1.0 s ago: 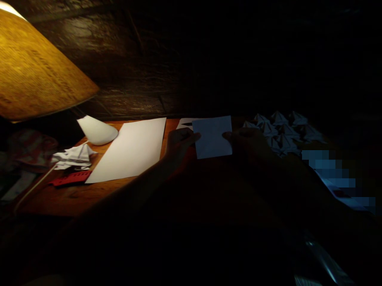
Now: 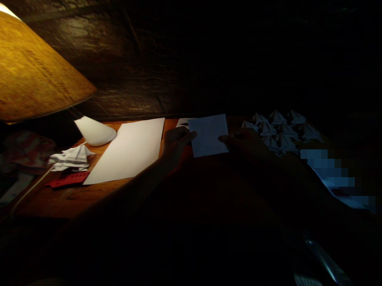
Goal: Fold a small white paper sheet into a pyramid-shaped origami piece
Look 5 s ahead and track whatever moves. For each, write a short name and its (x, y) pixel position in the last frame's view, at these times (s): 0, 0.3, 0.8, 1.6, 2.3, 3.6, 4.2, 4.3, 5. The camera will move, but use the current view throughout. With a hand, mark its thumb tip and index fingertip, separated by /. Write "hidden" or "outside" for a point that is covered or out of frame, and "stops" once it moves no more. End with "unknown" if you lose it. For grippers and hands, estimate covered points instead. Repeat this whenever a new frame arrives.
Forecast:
small white folded paper sheet: (209, 136) (208, 137) (207, 136) (205, 134) (205, 131) (213, 155) stops
left hand: (197, 133)/(190, 141) (198, 133)/(189, 142) (196, 133)/(187, 141) (194, 131)/(188, 139) (194, 131)/(185, 139) (210, 162)/(213, 150) stops
right hand: (218, 137)/(231, 147) (216, 141)/(223, 148) (215, 143)/(230, 152) (215, 143)/(231, 151) (225, 127)/(227, 143) (221, 147)/(217, 142) (214, 158)/(210, 147) stops

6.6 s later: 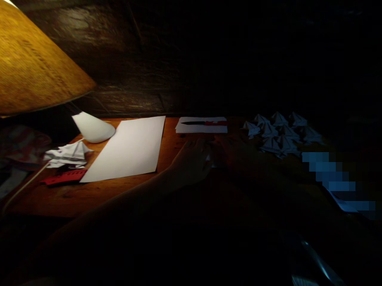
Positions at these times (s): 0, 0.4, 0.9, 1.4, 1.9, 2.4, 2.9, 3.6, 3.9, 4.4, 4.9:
right hand: (218, 150)/(216, 137) (221, 154)/(224, 139) (222, 155)/(225, 138) (215, 156)/(223, 146) (209, 155)/(220, 147) (201, 158)/(214, 146) (201, 158)/(213, 147) (201, 158)/(212, 146) (201, 158)/(214, 148) (201, 156)/(213, 144) (208, 152)/(219, 146)

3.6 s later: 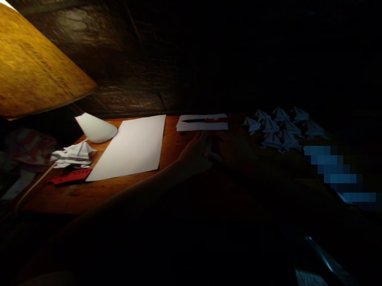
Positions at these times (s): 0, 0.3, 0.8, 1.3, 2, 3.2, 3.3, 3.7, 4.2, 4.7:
left hand: (205, 157)/(214, 147) (207, 158)/(212, 149) (206, 156)/(211, 146) (208, 153)/(206, 145) (211, 152)/(202, 144) (209, 155)/(209, 146) (208, 155)/(209, 146) (209, 154)/(211, 144) (210, 152)/(212, 140) (208, 146)/(212, 139)
right hand: (202, 155)/(213, 143) (202, 155)/(215, 145) (202, 153)/(213, 141) (208, 148)/(220, 143) (211, 147)/(227, 142) (205, 149)/(214, 142) (204, 149)/(213, 141) (207, 146)/(219, 141) (210, 145)/(220, 140) (220, 143)/(217, 138)

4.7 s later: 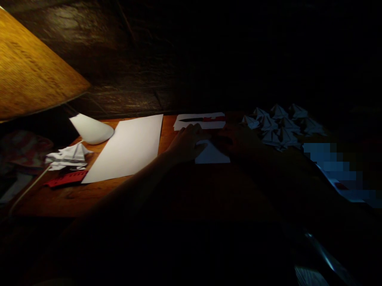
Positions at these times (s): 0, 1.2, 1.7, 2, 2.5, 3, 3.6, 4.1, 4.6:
left hand: (206, 145)/(210, 138) (203, 146)/(208, 137) (200, 146)/(202, 138) (197, 146)/(200, 139) (195, 145)/(196, 139) (196, 144)/(194, 140) (195, 145)/(194, 138) (196, 145)/(195, 142) (204, 162)/(205, 131)
right hand: (218, 142)/(215, 137) (219, 143)/(214, 134) (219, 146)/(217, 137) (219, 146)/(218, 137) (222, 145)/(222, 138) (225, 145)/(224, 139) (225, 145)/(225, 138) (225, 140)/(228, 139) (224, 137)/(224, 134)

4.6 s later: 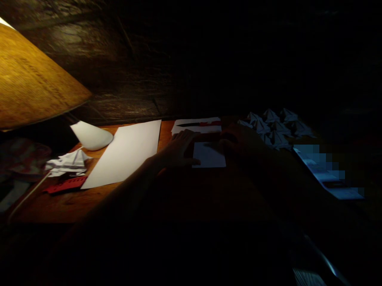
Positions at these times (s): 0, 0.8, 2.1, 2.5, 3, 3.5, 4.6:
small white folded paper sheet: (209, 155) (213, 156) (208, 142) (209, 145) (214, 155) (214, 156) (220, 166)
left hand: (201, 165)/(202, 136) (204, 165)/(209, 142) (202, 141)/(200, 140) (203, 145)/(202, 142) (202, 140)/(201, 141) (201, 140)/(200, 138) (208, 162)/(218, 159)
right hand: (220, 141)/(220, 138) (220, 139)/(217, 140) (220, 134)/(224, 141) (220, 133)/(223, 139) (217, 137)/(224, 143) (216, 139)/(218, 138) (223, 142)/(224, 136)

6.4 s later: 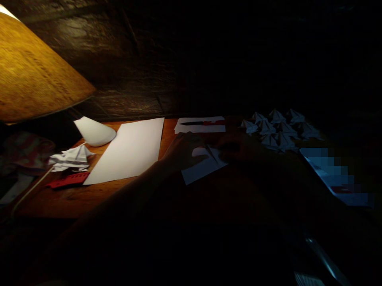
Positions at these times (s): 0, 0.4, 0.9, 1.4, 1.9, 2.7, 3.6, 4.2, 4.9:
left hand: (206, 157)/(206, 149) (207, 158)/(204, 148) (206, 157)/(203, 146) (206, 157)/(204, 145) (205, 157)/(204, 146) (204, 157)/(203, 145) (204, 156)/(203, 144) (210, 162)/(213, 152) (209, 162)/(211, 155)
right hand: (221, 156)/(214, 150) (220, 161)/(213, 155) (222, 161)/(213, 156) (218, 163)/(214, 155) (219, 163)/(211, 155) (219, 163)/(214, 158) stops

